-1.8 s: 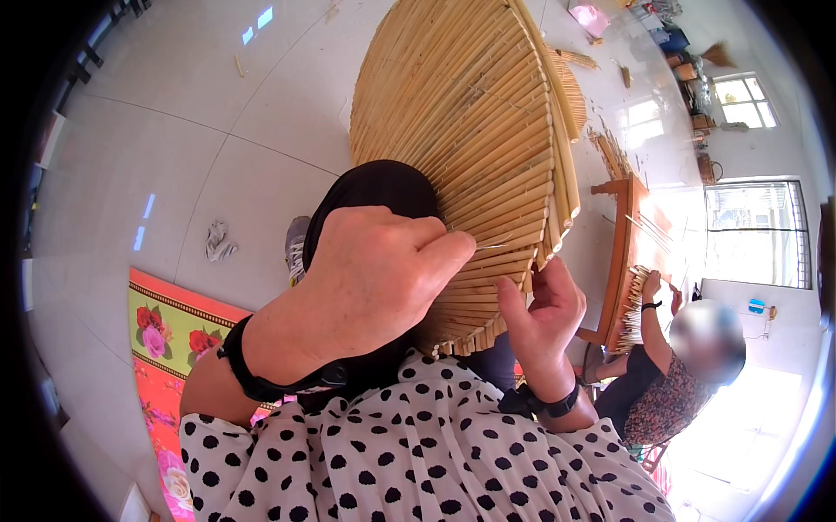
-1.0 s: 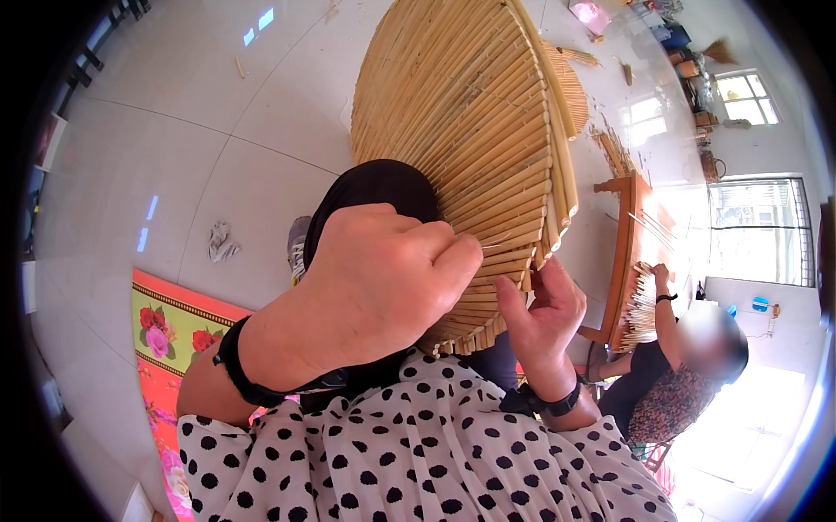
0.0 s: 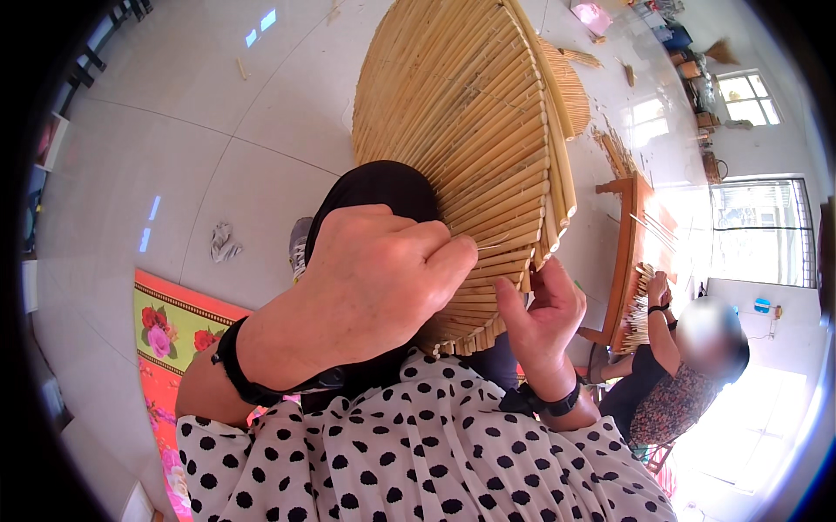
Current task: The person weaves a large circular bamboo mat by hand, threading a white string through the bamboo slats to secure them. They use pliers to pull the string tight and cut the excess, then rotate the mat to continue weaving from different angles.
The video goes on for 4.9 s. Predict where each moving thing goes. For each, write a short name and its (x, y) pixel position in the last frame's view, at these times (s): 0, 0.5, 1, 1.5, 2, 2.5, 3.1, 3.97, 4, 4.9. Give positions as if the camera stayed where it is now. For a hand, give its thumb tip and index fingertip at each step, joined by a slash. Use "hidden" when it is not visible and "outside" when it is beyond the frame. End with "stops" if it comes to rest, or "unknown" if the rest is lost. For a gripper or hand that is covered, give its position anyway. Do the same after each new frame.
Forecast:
large round bamboo mat: (464, 163) (457, 161) (410, 144) (395, 140) (408, 141) (404, 145) (407, 150) (433, 154) (441, 153) (448, 155)
needle with white string: (492, 247) (476, 248) (375, 267) hidden hidden hidden hidden (445, 261) (449, 259) (488, 247)
left hand: (430, 265)/(455, 247) (422, 252)/(444, 238) (348, 265)/(367, 259) (320, 290)/(340, 278) (323, 290)/(340, 279) (351, 288)/(361, 262) (358, 290)/(378, 261) (441, 261)/(448, 253) (447, 260)/(452, 253) (452, 251)/(458, 253)
right hand: (496, 280)/(522, 277) (485, 290)/(505, 249) (462, 308)/(441, 246) (428, 305)/(425, 252) (434, 315)/(428, 247) (431, 324)/(427, 256) (441, 324)/(437, 260) (447, 279)/(482, 288) (449, 278)/(484, 287) (483, 254)/(513, 283)

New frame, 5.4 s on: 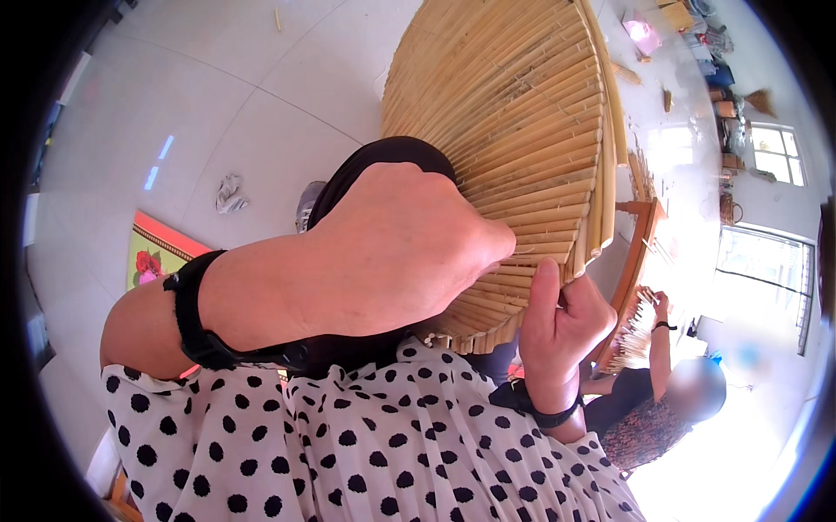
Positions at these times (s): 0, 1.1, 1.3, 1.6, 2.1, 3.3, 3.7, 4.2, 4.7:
large round bamboo mat: (503, 150) (509, 138) (504, 139) (506, 149) (520, 157) (519, 140) (520, 138) (520, 135) (514, 135)
needle with white string: (526, 254) (540, 243) (547, 244) (528, 245) (498, 256) (407, 264) (426, 268) (446, 273) (463, 277)
left hand: (464, 261)/(473, 255) (461, 256)/(468, 252) (466, 257)/(468, 253) (464, 254)/(469, 250) (465, 250)/(478, 249) (405, 260)/(413, 253) (402, 258)/(415, 246) (420, 258)/(435, 229) (438, 272)/(454, 248)
right hand: (541, 263)/(548, 285) (549, 260)/(548, 279) (544, 266)/(544, 276) (531, 262)/(542, 286) (516, 263)/(537, 300) (492, 302)/(508, 241) (493, 308)/(511, 243) (494, 310)/(512, 244) (489, 314)/(507, 249)

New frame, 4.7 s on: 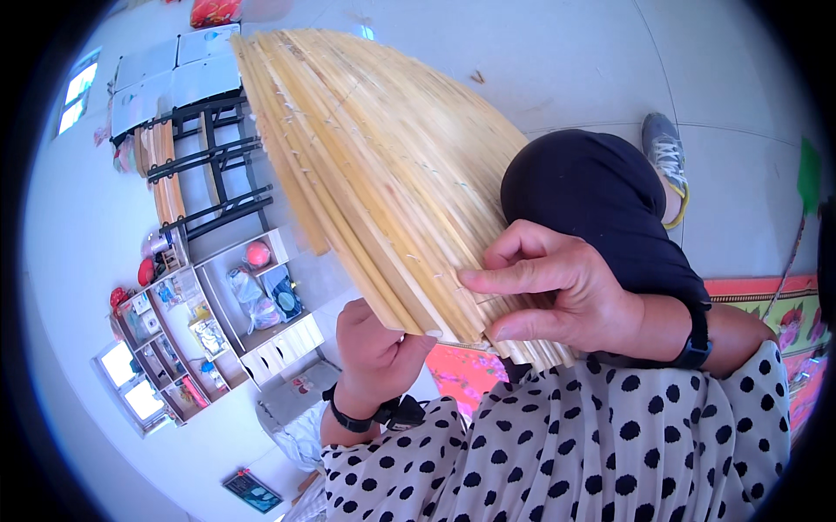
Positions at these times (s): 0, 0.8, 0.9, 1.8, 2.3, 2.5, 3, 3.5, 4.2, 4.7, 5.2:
large round bamboo mat: (392, 183) (396, 188) (399, 191) (444, 209) (403, 141) (403, 131) (392, 137) (441, 168) (533, 135) (546, 123) (511, 167)
needle with white string: (483, 301) (478, 337) (482, 341) (443, 307) hidden hidden hidden hidden hidden hidden hidden
dark metal pliers: hidden hidden hidden hidden hidden hidden hidden hidden (469, 359) (517, 286) (370, 336)
left hand: (440, 316)/(439, 295) (452, 297)/(425, 291) (453, 295)/(430, 290) (331, 161)/(326, 168) (276, 126)/(272, 132) (278, 113)/(279, 123) (380, 182)/(373, 185) (569, 264)/(526, 233) (377, 304)/(363, 298) (531, 296)/(525, 291) (376, 326)/(374, 308)
right hand: (493, 340)/(461, 283) (497, 314)/(465, 268) (499, 307)/(468, 263) (583, 365)/(564, 359) (572, 314)/(551, 311) (576, 294)/(548, 282) (422, 170)/(387, 137) (504, 225)/(535, 167) (666, 140)/(703, 85) (689, 145)/(718, 127) (628, 197)/(672, 187)

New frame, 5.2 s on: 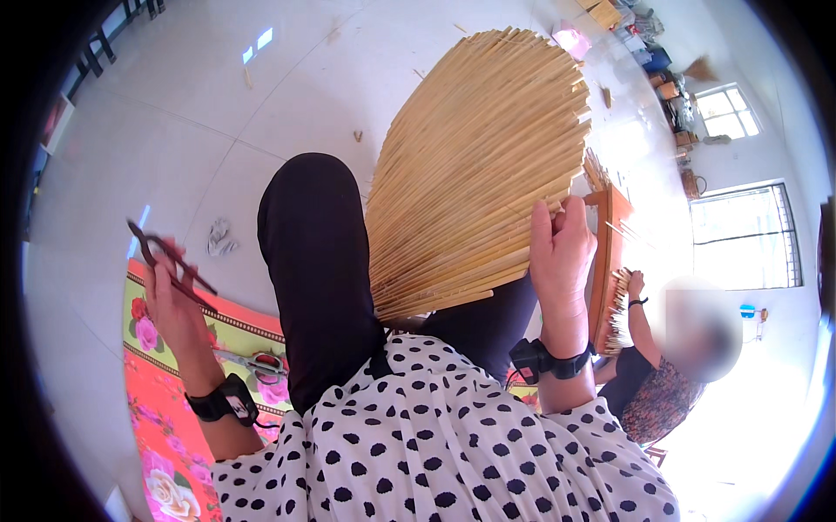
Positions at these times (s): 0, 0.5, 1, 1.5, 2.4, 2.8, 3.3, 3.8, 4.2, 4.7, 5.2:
large round bamboo mat: (473, 176) (478, 169) (483, 161) (484, 161) (494, 152) (476, 150) (475, 160) (461, 169) (463, 171) (467, 181) (468, 188)
needle with white string: hidden hidden (529, 224) (523, 227) (512, 227) (333, 161) hidden hidden hidden (414, 241) (416, 236)
dark metal pliers: (165, 257) (478, 253) (494, 252) (488, 255) (491, 254) (348, 200) (216, 303) (255, 368) hidden hidden hidden
left hand: (154, 262)/(160, 241) (473, 284)/(461, 283) (492, 279)/(478, 275) (486, 281)/(475, 274) (482, 287)/(469, 280) (356, 243)/(337, 250) (218, 305)/(221, 313) (232, 343)/(218, 341) (292, 202)/(298, 173) (400, 250)/(400, 248) (406, 241)/(403, 241)
right hand: (539, 207)/(555, 211) (542, 208)/(557, 218) (536, 213)/(552, 218) (536, 214)/(553, 217) (527, 218)/(545, 221) (533, 206)/(550, 204) (529, 203)/(546, 200) stops

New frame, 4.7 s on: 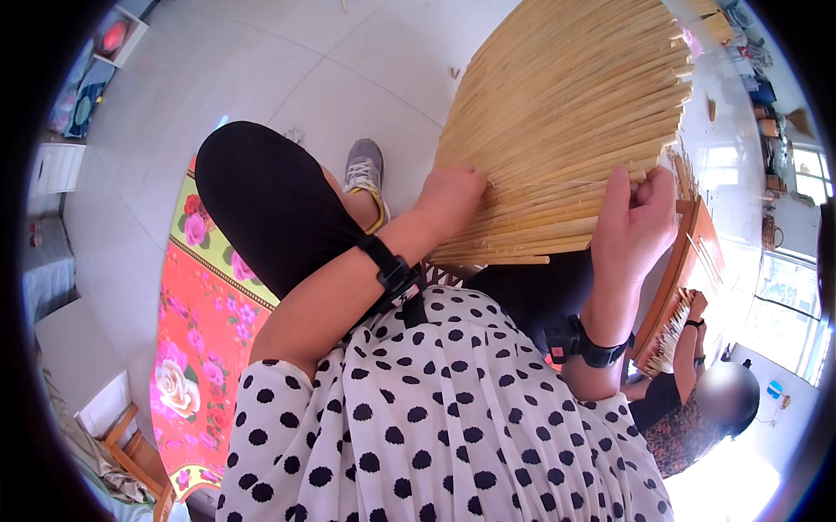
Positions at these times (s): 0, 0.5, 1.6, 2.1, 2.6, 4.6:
large round bamboo mat: (562, 130) (561, 139) (558, 129) (564, 133) (578, 129) (553, 113)
needle with white string: (490, 187) (493, 181) (510, 176) (507, 174) (490, 181) hidden
left hand: (473, 192)/(473, 190) (482, 184)/(479, 184) (497, 183)/(499, 174) (494, 176)/(491, 172) (491, 156)/(506, 149) unknown
right hand: (620, 168)/(633, 176) (621, 170)/(635, 176) (637, 173)/(647, 185) (638, 171)/(650, 180) (639, 176)/(649, 184) (613, 172)/(631, 169)

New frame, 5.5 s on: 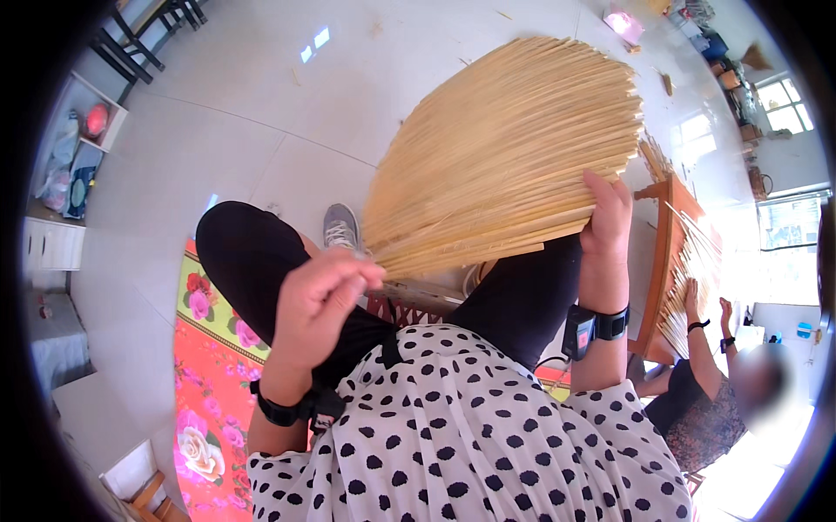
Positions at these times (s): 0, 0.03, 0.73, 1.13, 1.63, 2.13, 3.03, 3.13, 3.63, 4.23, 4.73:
large round bamboo mat: (507, 157) (505, 153) (461, 103) (477, 107) (486, 108) (478, 123) (472, 99) (477, 97) (487, 95) (479, 94) (479, 94)
needle with white string: (384, 278) (394, 291) (450, 142) (499, 104) (460, 103) (471, 108) hidden hidden hidden hidden hidden
right hand: (589, 169)/(585, 154) (591, 170)/(586, 154) (597, 190)/(591, 167) (595, 185)/(587, 163) (597, 182)/(588, 166) (605, 171)/(588, 160) (505, 62)/(529, 33) (501, 58)/(527, 30) (480, 56)/(508, 20) (475, 58)/(506, 20) (522, 51)/(560, 37)

